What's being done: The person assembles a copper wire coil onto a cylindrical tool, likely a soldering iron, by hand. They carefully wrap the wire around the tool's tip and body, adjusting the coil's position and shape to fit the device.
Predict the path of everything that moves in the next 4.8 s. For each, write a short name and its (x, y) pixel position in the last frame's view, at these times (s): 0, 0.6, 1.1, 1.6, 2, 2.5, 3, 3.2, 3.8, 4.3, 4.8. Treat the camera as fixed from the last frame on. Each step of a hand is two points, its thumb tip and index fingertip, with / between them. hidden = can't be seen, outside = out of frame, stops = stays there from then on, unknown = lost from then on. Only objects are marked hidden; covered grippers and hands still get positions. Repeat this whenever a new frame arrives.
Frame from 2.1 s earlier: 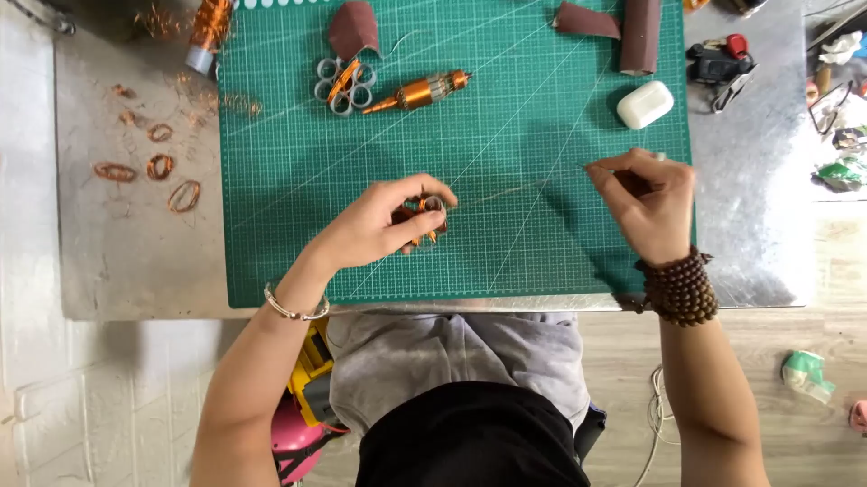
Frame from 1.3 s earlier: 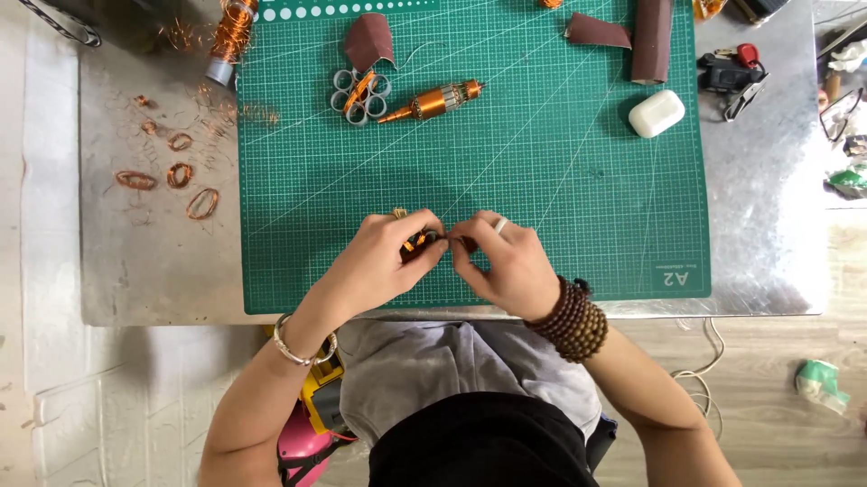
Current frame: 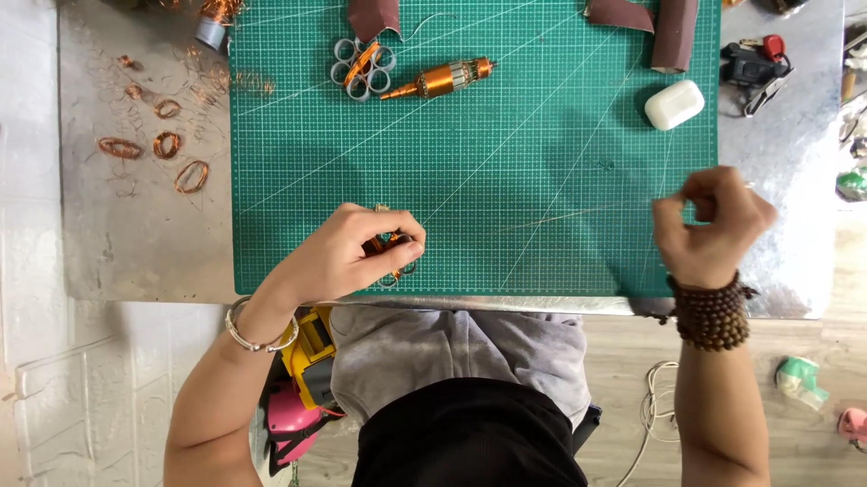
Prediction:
gray tube cluster with star-shaped copper winding: (390, 256) (378, 206) (389, 205) (391, 207) (408, 196) (427, 180) (367, 168) (340, 160) (463, 150) (415, 144) (403, 138)
thin copper wire strand: (542, 221) (417, 273) (419, 275) (421, 278) (445, 235) (478, 177) (504, 146) (522, 136) (486, 146) (483, 138) (527, 108)
left hand: (419, 251)/(422, 260) (401, 193)/(401, 202) (413, 202)/(416, 207) (413, 200)/(418, 207) (428, 186)/(435, 192) (451, 179)/(456, 179) (398, 165)/(396, 174) (367, 159)/(365, 171) (488, 161)/(479, 149) (436, 148)/(443, 143) (437, 174)/(423, 142)
right hand: (678, 197)/(682, 201) (459, 418)/(472, 413) (443, 420)/(438, 398) (420, 382)/(425, 380) (455, 402)/(451, 397) (506, 170)/(500, 188) (628, 120)/(627, 131) (679, 112)/(677, 121) (488, 164)/(477, 122) (527, 129)/(517, 137) (605, 78)/(590, 88)

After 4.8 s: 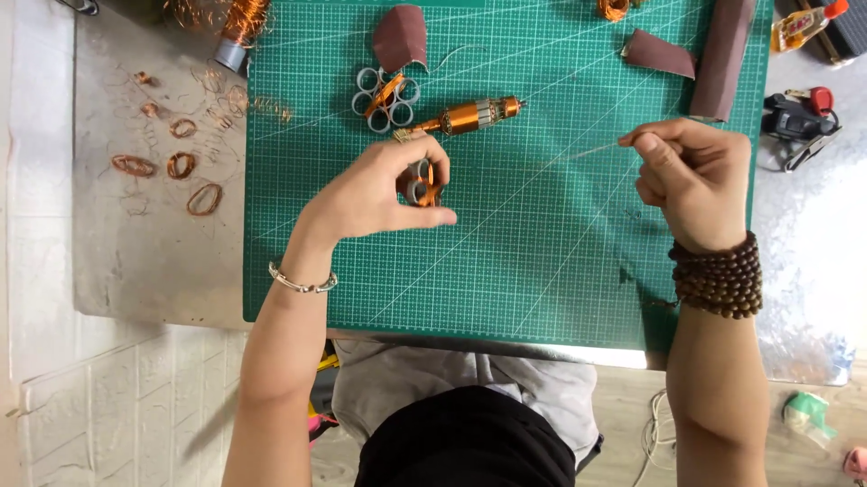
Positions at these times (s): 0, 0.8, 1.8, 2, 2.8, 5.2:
gray tube cluster with star-shaped copper winding: (421, 184) (434, 180) (433, 200) (431, 193) (450, 219) (423, 229)
thin copper wire strand: (555, 161) (572, 150) (609, 149) (608, 148) (495, 213) (669, 256)
left hand: (455, 223)/(442, 189) (440, 179)/(455, 187) (460, 225)/(420, 210) (459, 205)/(429, 192) (486, 225)/(478, 222) (441, 244)/(440, 240)
right hand: (642, 136)/(623, 142) (716, 102)/(694, 115) (783, 87)/(770, 91) (779, 104)/(760, 104) (510, 213)/(505, 213) unknown

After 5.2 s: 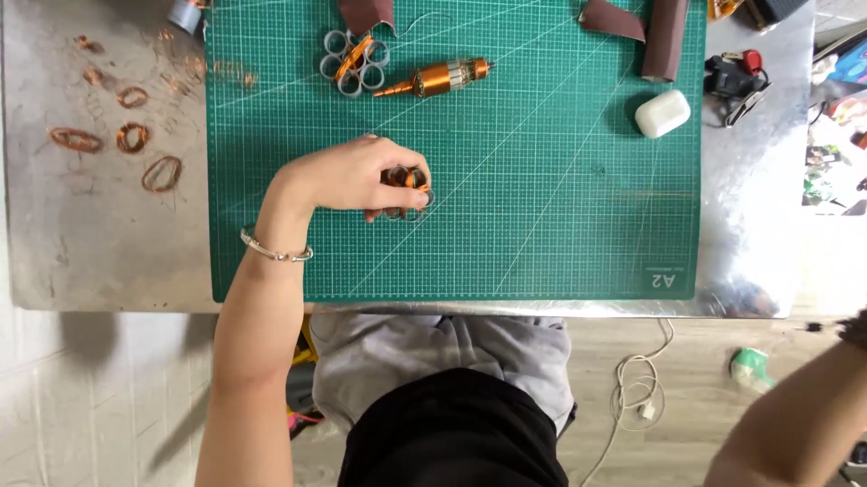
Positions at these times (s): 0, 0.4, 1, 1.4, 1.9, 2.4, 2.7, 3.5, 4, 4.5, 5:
gray tube cluster with star-shaped copper winding: (405, 191) (424, 203) (425, 209) (432, 203) (434, 190) (438, 185) (435, 189) (451, 191) (461, 194) (462, 193) (441, 172)
thin copper wire strand: (637, 198) (555, 202) (450, 207) (460, 209) (481, 212) (488, 196) (486, 188) (472, 202) (479, 209) (480, 211) (500, 178)
left hand: (424, 203)/(422, 203) (438, 221)/(432, 218) (445, 242)/(435, 227) (448, 227)/(463, 197) (462, 215)/(440, 225) (448, 211)/(455, 196) (451, 200)/(458, 191) (464, 212)/(464, 198) (466, 215)/(469, 202) (473, 211)/(470, 206) (444, 193)/(442, 189)

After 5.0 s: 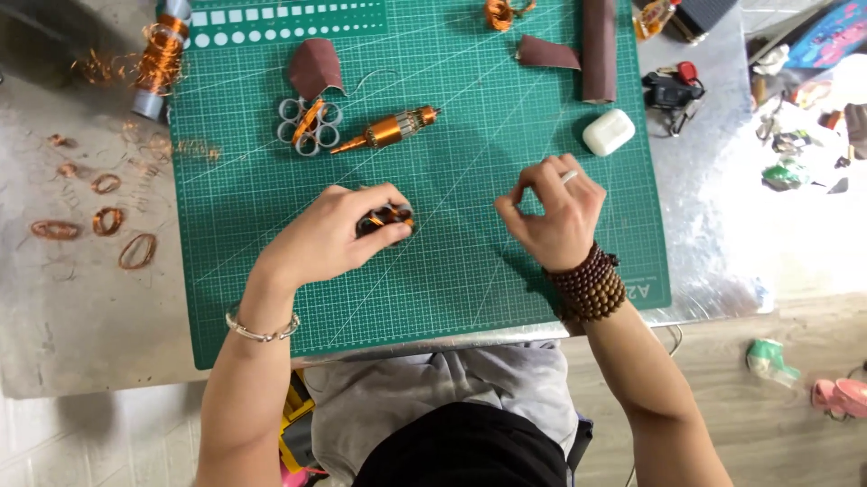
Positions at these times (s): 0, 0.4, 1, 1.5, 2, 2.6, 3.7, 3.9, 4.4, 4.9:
gray tube cluster with star-shaped copper winding: (386, 222) (367, 209) (350, 210) (335, 212) (261, 246) (257, 246) (250, 242) stops
thin copper wire strand: (457, 212) (461, 202) (486, 199) (570, 210) (570, 228) hidden (500, 284) (501, 275) (524, 291) (514, 305)
left hand: (403, 235)/(401, 231) (384, 220)/(385, 217) (367, 221)/(374, 213) (355, 222)/(359, 217) (277, 257)/(285, 256) (276, 251)/(269, 215) (475, 288)/(476, 303) (464, 265)/(466, 283) (506, 304)/(519, 297) (503, 305)/(502, 311)
right hand: (515, 185)/(519, 194) (545, 177)/(550, 183) (605, 178)/(614, 179) (789, 213)/(805, 211) (810, 212)/(832, 201) (786, 205)/(795, 197) (518, 294)/(514, 288) (533, 282)/(531, 277) (534, 279)/(530, 285) (524, 300)/(527, 312)

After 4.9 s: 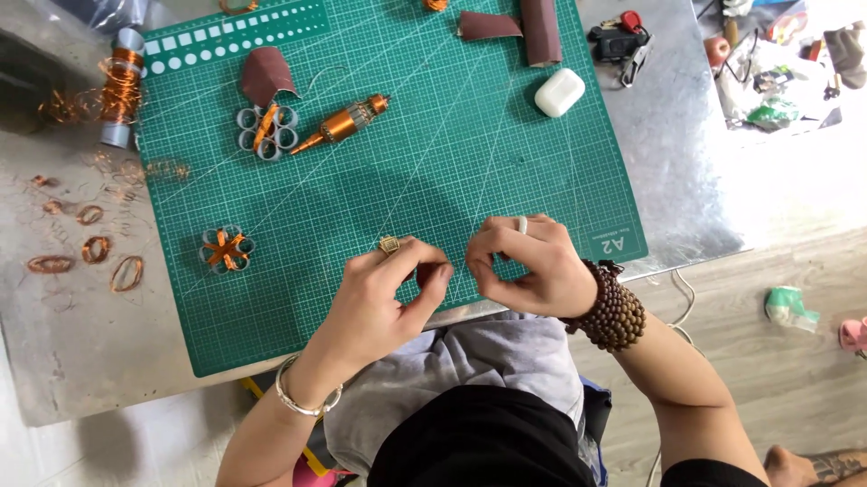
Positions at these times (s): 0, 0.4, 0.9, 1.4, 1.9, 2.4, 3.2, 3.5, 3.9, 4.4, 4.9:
thin copper wire strand: (461, 264) (446, 292) (446, 275) (444, 278) (425, 280) (406, 247) (307, 145) (308, 150) (307, 158) (303, 152) (318, 148)
left hand: (449, 264)/(450, 272) (435, 313)/(427, 326) (437, 280)/(420, 288) (418, 284)/(407, 301) (403, 279)/(408, 287) (367, 252)/(378, 263) (288, 148)/(288, 161) (295, 155)/(290, 167) (305, 158)/(291, 168) (298, 151)/(289, 163) (315, 148)/(306, 158)
right hand: (470, 258)/(473, 269) (457, 275)/(457, 284) (454, 277)/(451, 286) (463, 277)/(465, 284) (431, 281)/(430, 279) (429, 248)/(428, 249) (343, 123)/(321, 97) (344, 126)/(328, 108) (347, 134)/(327, 117) (350, 139)/(329, 119) (347, 144)/(327, 120)

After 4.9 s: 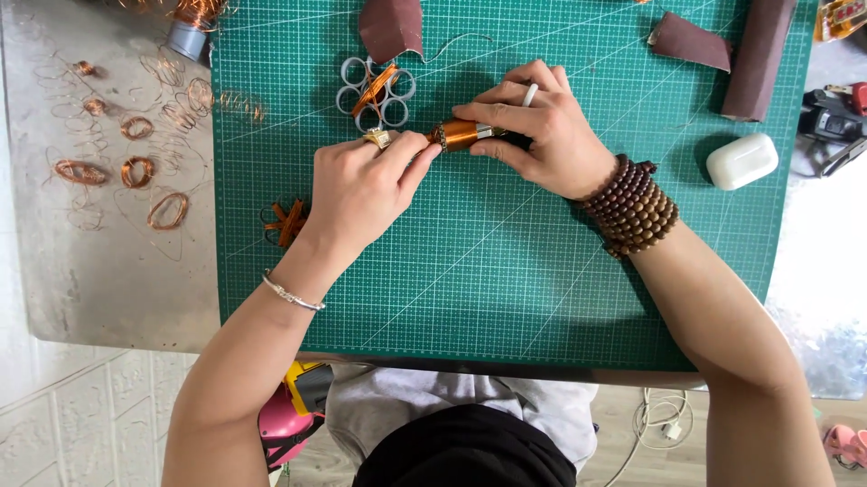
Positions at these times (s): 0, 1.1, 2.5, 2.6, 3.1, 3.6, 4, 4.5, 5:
thin copper wire strand: (439, 146) (418, 146) (407, 175) (407, 176) (434, 150) (431, 145) (440, 148) (442, 150) (425, 148)
left hand: (436, 146)/(419, 153) (419, 146)/(404, 153) (416, 160)/(419, 154) (421, 154)/(414, 150) (434, 142)/(427, 144) (426, 139)/(425, 144) (438, 145)/(434, 141) (442, 149)/(438, 145) (421, 146)/(417, 149)
right hand: (472, 148)/(458, 110) (468, 156)/(471, 114) (467, 155)/(472, 116) (467, 156)/(472, 115) (466, 157)/(470, 118) (467, 158)/(472, 117) (471, 155)/(477, 112) (482, 138)/(486, 133) (505, 131)/(512, 129)

